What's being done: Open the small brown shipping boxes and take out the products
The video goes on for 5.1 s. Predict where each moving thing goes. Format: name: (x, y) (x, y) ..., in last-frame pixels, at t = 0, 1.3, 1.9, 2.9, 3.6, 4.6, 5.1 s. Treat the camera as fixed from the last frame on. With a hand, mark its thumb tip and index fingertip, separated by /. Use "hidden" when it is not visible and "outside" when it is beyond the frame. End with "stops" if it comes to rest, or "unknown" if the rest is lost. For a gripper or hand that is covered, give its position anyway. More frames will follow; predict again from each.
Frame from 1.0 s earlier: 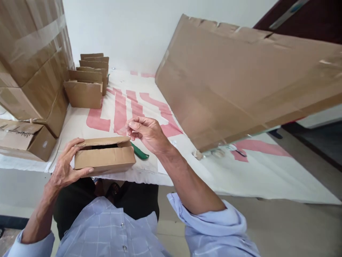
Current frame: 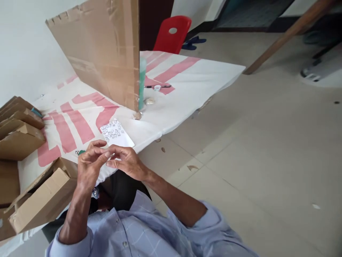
crumpled wad of packing tape: (137, 115) (141, 133) (93, 206) outside outside outside outside
left hand: (111, 152)/(107, 154) (151, 142)/(141, 127) (92, 243)/(88, 207) outside outside outside outside
right hand: (103, 164)/(103, 157) (168, 149)/(160, 153) (108, 232)/(106, 227) outside outside outside outside

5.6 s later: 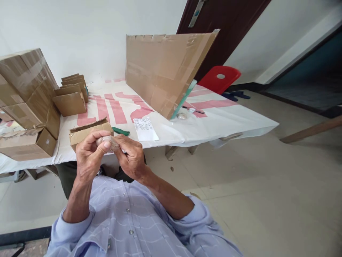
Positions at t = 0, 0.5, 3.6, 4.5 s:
crumpled wad of packing tape: (108, 143) (110, 140) (161, 123) (161, 123)
left hand: (111, 141)/(109, 135) (119, 138)/(113, 132) (73, 134)/(77, 132) (86, 143)/(83, 132)
right hand: (109, 145)/(100, 140) (111, 145)/(108, 148) (107, 134)/(104, 131) (101, 143)/(105, 140)

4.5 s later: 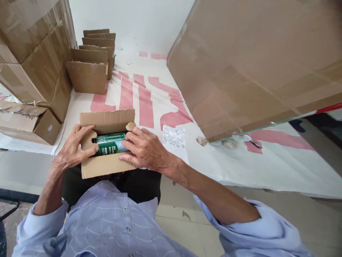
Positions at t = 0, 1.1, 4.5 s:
small brown cardboard box: (108, 148) (112, 148) outside
green product can: (111, 144) (108, 146) (119, 107)
left hand: (97, 147)/(95, 127) (96, 168)/(89, 128) unknown
right hand: (118, 156)/(124, 149) (117, 152)/(108, 141) (171, 101)/(153, 66)

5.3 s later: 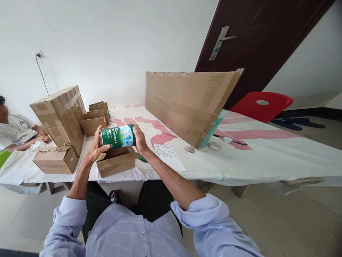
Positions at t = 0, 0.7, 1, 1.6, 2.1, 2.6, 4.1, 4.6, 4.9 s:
green product can: (118, 136) (116, 130) (119, 134) (121, 139) (122, 140) (125, 142) (127, 142) (123, 139) (124, 139)
left hand: (111, 145)/(101, 125) (113, 145)/(100, 121) (114, 153)/(103, 125) (120, 160)/(107, 134) (123, 161)/(109, 137) (129, 164)/(110, 141) (132, 164)/(112, 142) (125, 159)/(109, 136) (125, 160)/(110, 137)

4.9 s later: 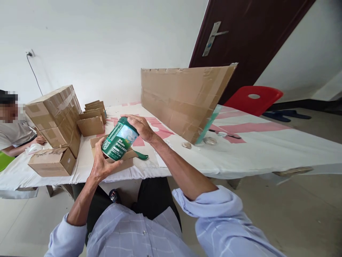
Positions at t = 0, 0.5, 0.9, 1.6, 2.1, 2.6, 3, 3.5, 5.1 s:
small brown cardboard box: (115, 160) (115, 160) (115, 160) (115, 160) (115, 160) (115, 160) (115, 160) (116, 158) (92, 144)
green product can: (120, 139) (122, 138) (121, 136) (121, 137) (120, 136) (114, 120) (105, 113) (96, 135) hidden
left hand: (122, 160)/(106, 137) (124, 159)/(107, 137) (123, 157)/(108, 135) (121, 156)/(108, 135) (118, 153)/(107, 133) (108, 130)/(101, 113) (102, 127)/(97, 106) (91, 142)/(90, 131) (103, 159)/(103, 161)
right hand: (126, 118)/(119, 120) (126, 116)/(120, 119) (127, 114)/(121, 119) (126, 114)/(126, 123) (126, 113)/(127, 123) (126, 107)/(122, 113) (117, 107)/(115, 101) (119, 140)/(122, 140) unknown

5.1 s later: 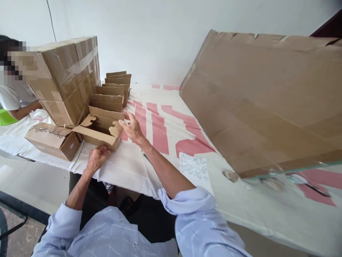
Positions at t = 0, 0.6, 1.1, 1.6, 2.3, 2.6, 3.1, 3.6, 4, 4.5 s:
small brown cardboard box: (100, 129) (104, 117) (109, 107) (110, 106) (113, 105) stops
small brown box with black writing: (53, 141) (53, 141) (53, 141) (53, 141) (57, 142) (92, 151) (116, 155) (120, 157) stops
green utility knife: hidden (149, 156) (150, 155) (151, 158) (151, 158) (152, 157) (152, 152) (157, 160) stops
left hand: (109, 152)/(109, 153) (108, 128)/(105, 135) (111, 118)/(109, 119) unknown

